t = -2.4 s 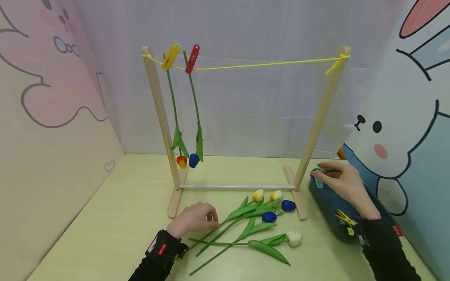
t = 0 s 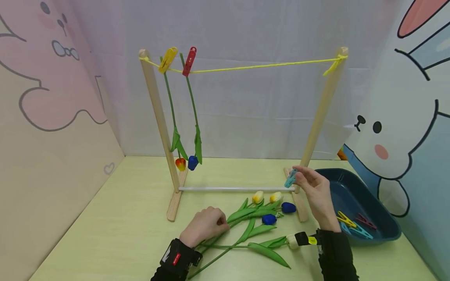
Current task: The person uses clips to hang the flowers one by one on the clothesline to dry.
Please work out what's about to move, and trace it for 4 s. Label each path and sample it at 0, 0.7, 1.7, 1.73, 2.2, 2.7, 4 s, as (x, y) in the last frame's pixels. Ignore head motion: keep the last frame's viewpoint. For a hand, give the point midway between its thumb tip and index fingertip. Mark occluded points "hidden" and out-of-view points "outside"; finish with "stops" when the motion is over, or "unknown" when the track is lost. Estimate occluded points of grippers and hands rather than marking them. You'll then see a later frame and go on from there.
light blue clothespin: (290, 179) (296, 177) stops
blue tulip: (239, 219) (233, 206) (228, 188) (228, 188) (230, 183) (215, 181) (196, 179)
left hand: (226, 230) (218, 212) (208, 196) (208, 195) (206, 188) (199, 182) (181, 174)
right hand: (293, 171) (299, 170) stops

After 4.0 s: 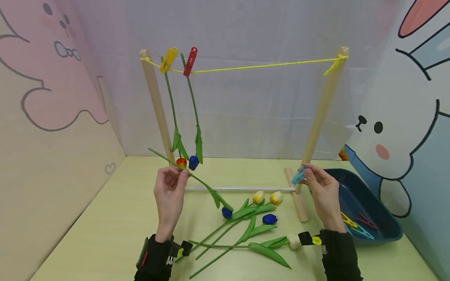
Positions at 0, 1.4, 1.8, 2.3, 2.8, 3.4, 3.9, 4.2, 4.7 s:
light blue clothespin: (299, 176) (283, 146) (278, 131) (272, 108) (261, 90) (243, 68) (229, 58) (222, 58) (214, 60)
blue tulip: (197, 179) (206, 159) (208, 150) (211, 137) (213, 129) (215, 120) (214, 116) stops
left hand: (182, 174) (207, 152) (207, 147) (211, 133) (213, 124) (214, 114) (214, 109) stops
right hand: (303, 168) (287, 141) (284, 127) (276, 103) (264, 84) (245, 61) (232, 45) (224, 43) (215, 44)

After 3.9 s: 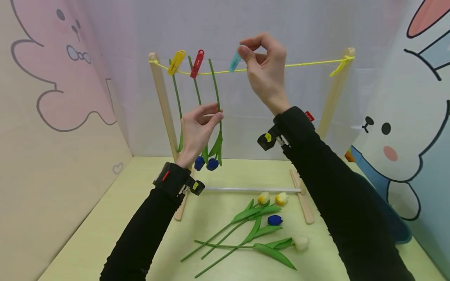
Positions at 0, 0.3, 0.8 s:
light blue clothespin: (236, 60) (228, 60) (220, 61)
right hand: (238, 47) (230, 45) (221, 46)

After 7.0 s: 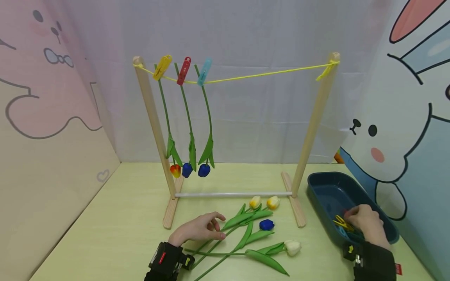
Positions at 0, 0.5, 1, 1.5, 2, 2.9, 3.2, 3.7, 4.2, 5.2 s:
dark purple clothespin: hidden (348, 208) (340, 191) (326, 176) (311, 178) (308, 181) (310, 181) (313, 183) (314, 183) (317, 182)
yellow tulip: (221, 229) (221, 229) (221, 229) (221, 229) (221, 229) (221, 229) (221, 229) (221, 230) (217, 225) (209, 194)
left hand: (224, 229) (224, 229) (224, 230) (224, 230) (224, 230) (224, 230) (224, 233) (220, 235) (217, 230) (208, 199)

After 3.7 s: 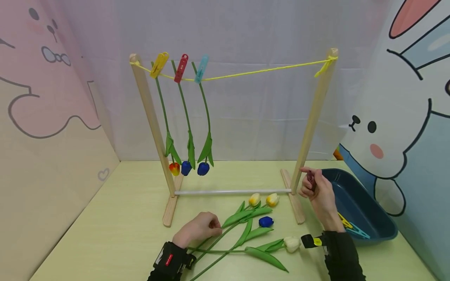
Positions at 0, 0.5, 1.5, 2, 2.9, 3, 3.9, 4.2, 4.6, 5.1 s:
dark purple clothespin: (311, 180) (312, 180) (316, 179) (315, 179) (315, 179) (314, 179) (310, 174) (305, 164) (291, 137) (265, 90)
yellow tulip: (221, 227) (217, 223) (208, 192) (210, 190) (205, 187) (204, 186) (209, 188) (215, 178) (221, 158) (225, 137)
left hand: (219, 233) (217, 227) (208, 197) (207, 194) (200, 186) (202, 185) (206, 185) (212, 174) (223, 157) (227, 138)
right hand: (308, 171) (310, 171) (315, 169) (315, 170) (314, 170) (314, 170) (310, 168) (303, 157) (288, 129) (269, 84)

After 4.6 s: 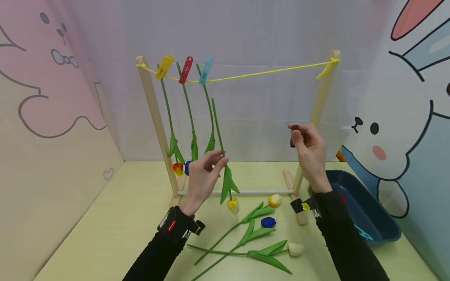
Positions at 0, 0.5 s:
dark purple clothespin: (293, 137) (268, 91)
yellow tulip: (224, 158) (228, 138)
left hand: (226, 158) (230, 139)
right hand: (291, 130) (271, 86)

